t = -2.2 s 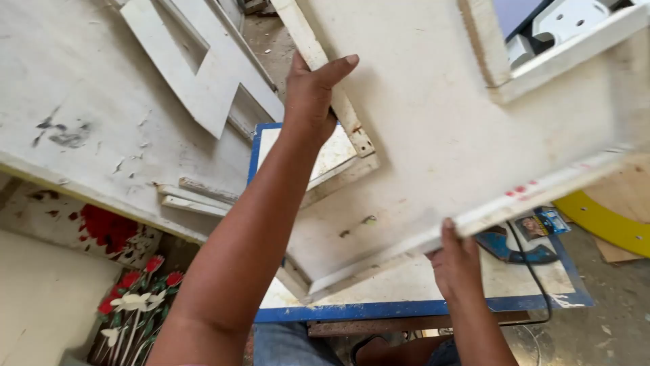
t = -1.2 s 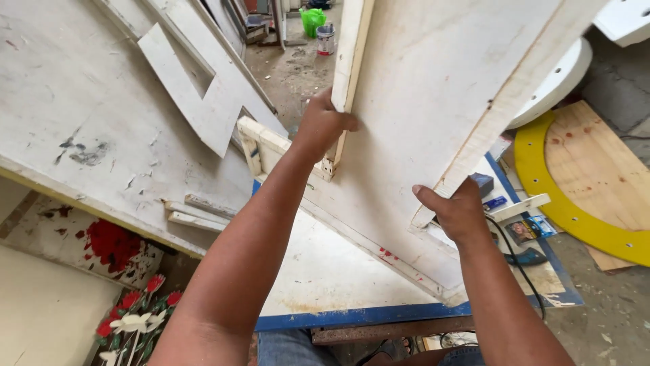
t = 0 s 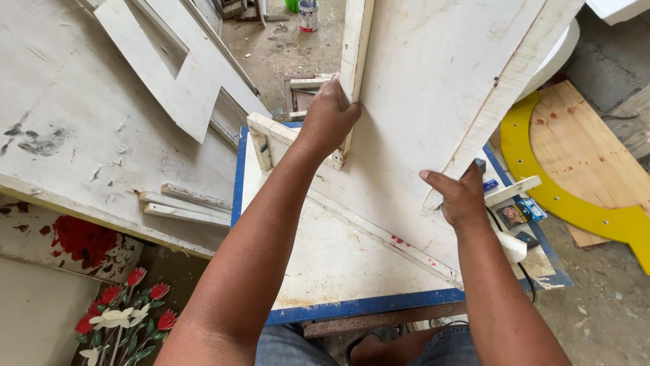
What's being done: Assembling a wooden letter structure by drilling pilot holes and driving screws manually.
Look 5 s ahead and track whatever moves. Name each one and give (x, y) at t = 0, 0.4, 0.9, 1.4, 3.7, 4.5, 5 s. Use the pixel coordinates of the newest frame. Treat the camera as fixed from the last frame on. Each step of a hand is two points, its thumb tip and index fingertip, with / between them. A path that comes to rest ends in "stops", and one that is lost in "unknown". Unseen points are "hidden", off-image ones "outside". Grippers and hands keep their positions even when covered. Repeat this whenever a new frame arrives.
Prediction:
large white wooden numeral 1: (427, 81) (427, 89) (425, 99) (420, 107) (336, 151) (347, 190) (331, 207)
left hand: (354, 106)/(340, 80) (359, 102)/(339, 74) (367, 100)/(341, 70) (365, 105)/(343, 72) (250, 110)/(236, 87) (328, 131)/(319, 135) (318, 173)/(293, 184)
right hand: (420, 174)/(438, 141) (424, 172)/(436, 142) (427, 173)/(443, 141) (426, 172)/(438, 142) (447, 239)/(435, 228) outside unknown

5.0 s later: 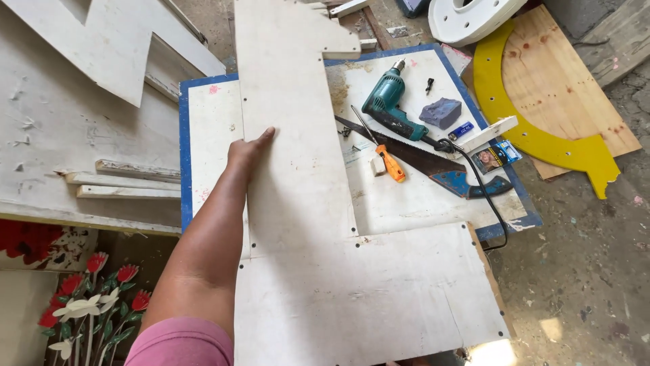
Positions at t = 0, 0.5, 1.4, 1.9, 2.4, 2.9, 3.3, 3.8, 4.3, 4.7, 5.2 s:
small wooden block: (378, 166) (378, 166) (378, 166) (378, 166) (378, 166) (378, 166) (378, 166) (378, 166) (354, 160) (373, 71) (364, 45)
left hand: (274, 130)/(249, 145) (270, 144)/(241, 144) (307, 203)/(278, 180) (304, 202)/(275, 181) (303, 203)/(275, 182) (303, 202)/(276, 183) (302, 204)/(276, 183) (303, 203)/(276, 184) (303, 203)/(276, 184) (304, 206)/(276, 186) (305, 213)/(275, 188)

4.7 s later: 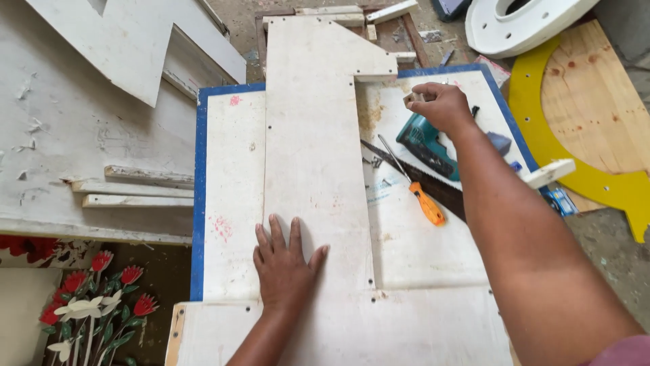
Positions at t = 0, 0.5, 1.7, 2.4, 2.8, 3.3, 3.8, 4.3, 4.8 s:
large white wooden numeral 1: (317, 208) (317, 208) (317, 208) (317, 208) (317, 208) (316, 201) (240, 206) (243, 208) (245, 220)
orange-handled screwdriver: (420, 195) (420, 195) (529, 160) (450, 126) (450, 134) stops
small wooden block: (412, 99) (402, 64) stops
left hand: (324, 247)/(294, 219) (324, 252)/(293, 222) (323, 242)/(293, 219) (323, 243)/(293, 216) (324, 239)/(291, 216) (269, 207)/(265, 229) (206, 234)/(182, 253) (209, 239)/(190, 258) (216, 243)/(208, 275)
right hand: (409, 105)/(415, 91) (413, 54)/(431, 36) (521, 163)/(531, 150) (449, 135)/(455, 120) (372, 272)/(391, 243) (357, 254)/(372, 251) (298, 265)/(319, 258) (317, 211)/(320, 212) (345, 136)/(345, 123)

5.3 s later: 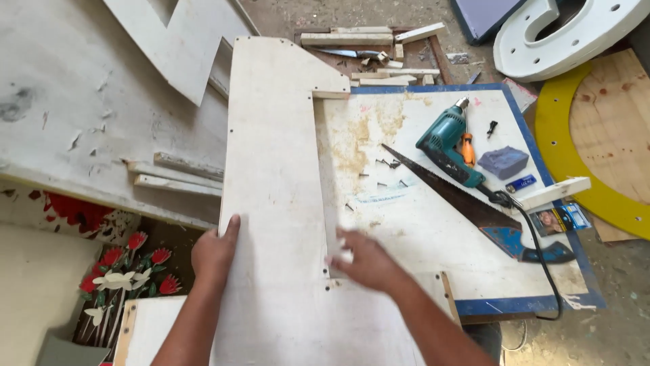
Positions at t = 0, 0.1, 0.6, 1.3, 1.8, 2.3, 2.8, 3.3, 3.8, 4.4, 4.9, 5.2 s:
large white wooden numeral 1: (274, 198) (274, 207) (310, 196) (317, 206) (318, 200) stops
left hand: (235, 220)/(220, 247) (233, 219)/(220, 243) (281, 211)/(264, 221) (233, 315)/(201, 291) (296, 231)/(268, 212) (283, 218)/(271, 203) (290, 218)/(271, 200) (317, 224)/(292, 202) (318, 225)/(293, 204) (318, 226)/(293, 204) (318, 225)/(293, 204) (319, 225)/(286, 204)
right hand: (329, 258)/(339, 229) (318, 288)/(334, 251) (358, 272)/(373, 235) (376, 296)/(382, 264) (405, 319)/(416, 278) (415, 325)/(427, 284) (418, 327)/(431, 290) (403, 282)/(411, 267) (346, 219)/(357, 197) (354, 212)/(361, 192) (348, 227)/(357, 203) (345, 229)/(357, 209)

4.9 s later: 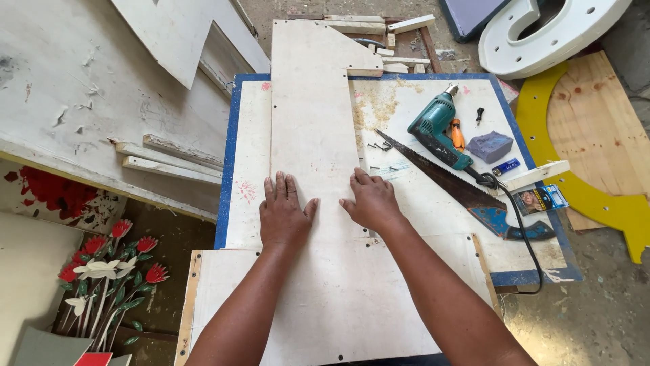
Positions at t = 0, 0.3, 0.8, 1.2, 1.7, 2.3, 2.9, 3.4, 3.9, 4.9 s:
teal corded drill: (433, 122) (433, 122) (433, 122) (433, 122) (433, 122) (433, 122) (433, 122) (433, 122) (437, 118) (443, 104)
left hand: (315, 197)/(290, 177) (315, 197)/(282, 178) (307, 194)/(271, 182) (280, 181)/(273, 180) (289, 187)/(276, 185) (274, 193)/(264, 188) (279, 195)/(261, 181) (312, 200)/(292, 181) stops
right hand: (344, 200)/(352, 178) (342, 200)/(352, 182) (330, 219)/(353, 196) (357, 197)/(371, 181) (359, 202)/(371, 183) (395, 240)/(393, 219) (477, 286)/(494, 276) (461, 236)/(477, 218) (431, 153)/(447, 127) (445, 135)/(462, 100)

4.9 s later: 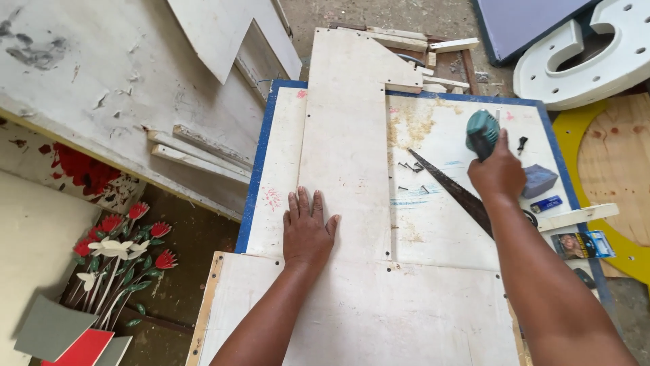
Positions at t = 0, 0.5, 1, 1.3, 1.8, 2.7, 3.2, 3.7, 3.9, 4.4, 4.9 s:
teal corded drill: (483, 136) (408, 167) (355, 156) (346, 141) (344, 139) (319, 128) (332, 135) (328, 134) (322, 131) (318, 129) (310, 126)
left hand: (336, 215)/(318, 194) (336, 214)/(302, 188) (304, 195)/(299, 186) (305, 180)/(300, 177) (303, 180)/(299, 178) (316, 185)/(296, 176) stops
right hand: (479, 167)/(502, 134) (419, 191)/(425, 175) (375, 177)/(377, 162) (366, 163)/(371, 151) (365, 160)/(370, 148) (347, 143)/(342, 119) (360, 148)/(348, 123) (357, 148)/(345, 123) (352, 146)/(338, 116) (349, 142)/(337, 111) (338, 140)/(329, 117)

